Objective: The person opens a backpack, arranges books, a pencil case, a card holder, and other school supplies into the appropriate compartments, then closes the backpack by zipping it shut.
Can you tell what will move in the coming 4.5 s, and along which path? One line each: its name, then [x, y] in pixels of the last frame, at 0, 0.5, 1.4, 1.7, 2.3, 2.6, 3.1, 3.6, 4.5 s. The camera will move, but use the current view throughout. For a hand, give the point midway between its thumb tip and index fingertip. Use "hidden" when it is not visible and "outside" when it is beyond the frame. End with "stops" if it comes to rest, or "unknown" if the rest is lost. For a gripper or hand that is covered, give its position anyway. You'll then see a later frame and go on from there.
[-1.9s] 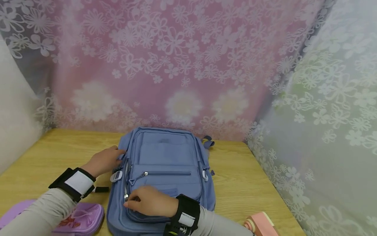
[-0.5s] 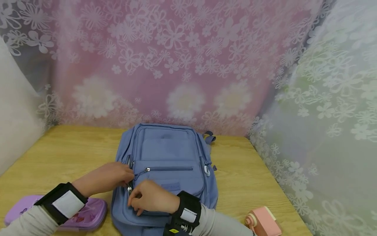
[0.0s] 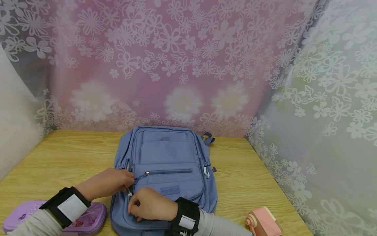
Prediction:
left hand: [127, 188] [130, 190] [135, 173] [138, 166] [138, 156] [136, 155] [137, 157] [137, 158] [139, 160]
right hand: [132, 212] [133, 204] [129, 206] [127, 205] [122, 224] [130, 231] [173, 223] [198, 215] [213, 189]

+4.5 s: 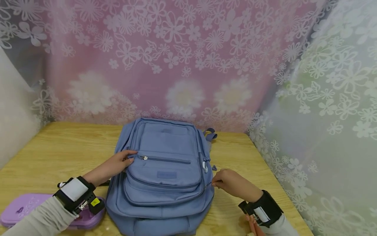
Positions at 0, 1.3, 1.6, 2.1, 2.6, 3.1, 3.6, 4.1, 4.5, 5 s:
pink pencil sharpener: [254, 225] [254, 225] [254, 225] [254, 225] [254, 225] [254, 225] [254, 225] [254, 225] [260, 223] [251, 218]
left hand: [139, 155] [140, 154] [140, 144] [141, 142] [145, 149] [173, 153] [168, 146] [165, 146] [165, 148] [164, 149]
right hand: [214, 185] [198, 192] [182, 188] [189, 161] [188, 148] [188, 145] [192, 154] [238, 189] [252, 221] [240, 208]

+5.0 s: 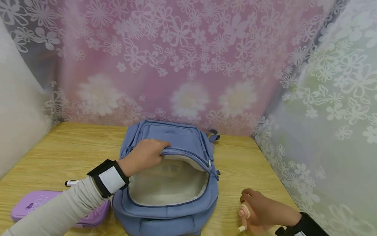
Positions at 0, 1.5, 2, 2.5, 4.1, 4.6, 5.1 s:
pink pencil sharpener: [253, 217] hidden hidden hidden [163, 158] stops
purple cartoon pencil case: [61, 209] [61, 209] [61, 209] [61, 209] [61, 209] [88, 198] [114, 188]
left hand: [169, 150] [176, 144] [175, 141] [174, 140] [138, 161] unknown

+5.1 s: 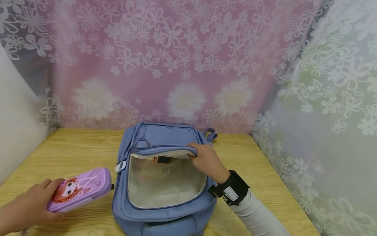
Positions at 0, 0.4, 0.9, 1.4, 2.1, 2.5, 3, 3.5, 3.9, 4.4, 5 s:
purple cartoon pencil case: [111, 192] [129, 183] [159, 172] [167, 170] hidden hidden hidden hidden hidden hidden hidden
right hand: [189, 152] [188, 152] [188, 153] [187, 156] [182, 190] [199, 172] [211, 175] [213, 193] [195, 208] [170, 212] [178, 215]

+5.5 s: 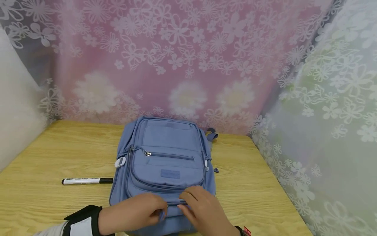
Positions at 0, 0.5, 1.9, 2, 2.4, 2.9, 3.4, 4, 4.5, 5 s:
left hand: [165, 219] [162, 216] [120, 149] [121, 146] [124, 140] [131, 146] [133, 154] [131, 180] [151, 196] [153, 196]
right hand: [179, 204] [178, 202] [179, 203] [179, 204] [179, 205] [170, 185] [153, 150] [153, 150] unknown

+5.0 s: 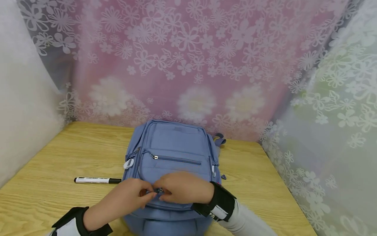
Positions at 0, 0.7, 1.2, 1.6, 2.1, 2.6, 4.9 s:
left hand: [159, 198] [156, 188] [155, 187] [153, 189] [154, 189] [154, 190] [96, 180]
right hand: [161, 194] [165, 207] [185, 201] [216, 197] [222, 173] [216, 157] [188, 143]

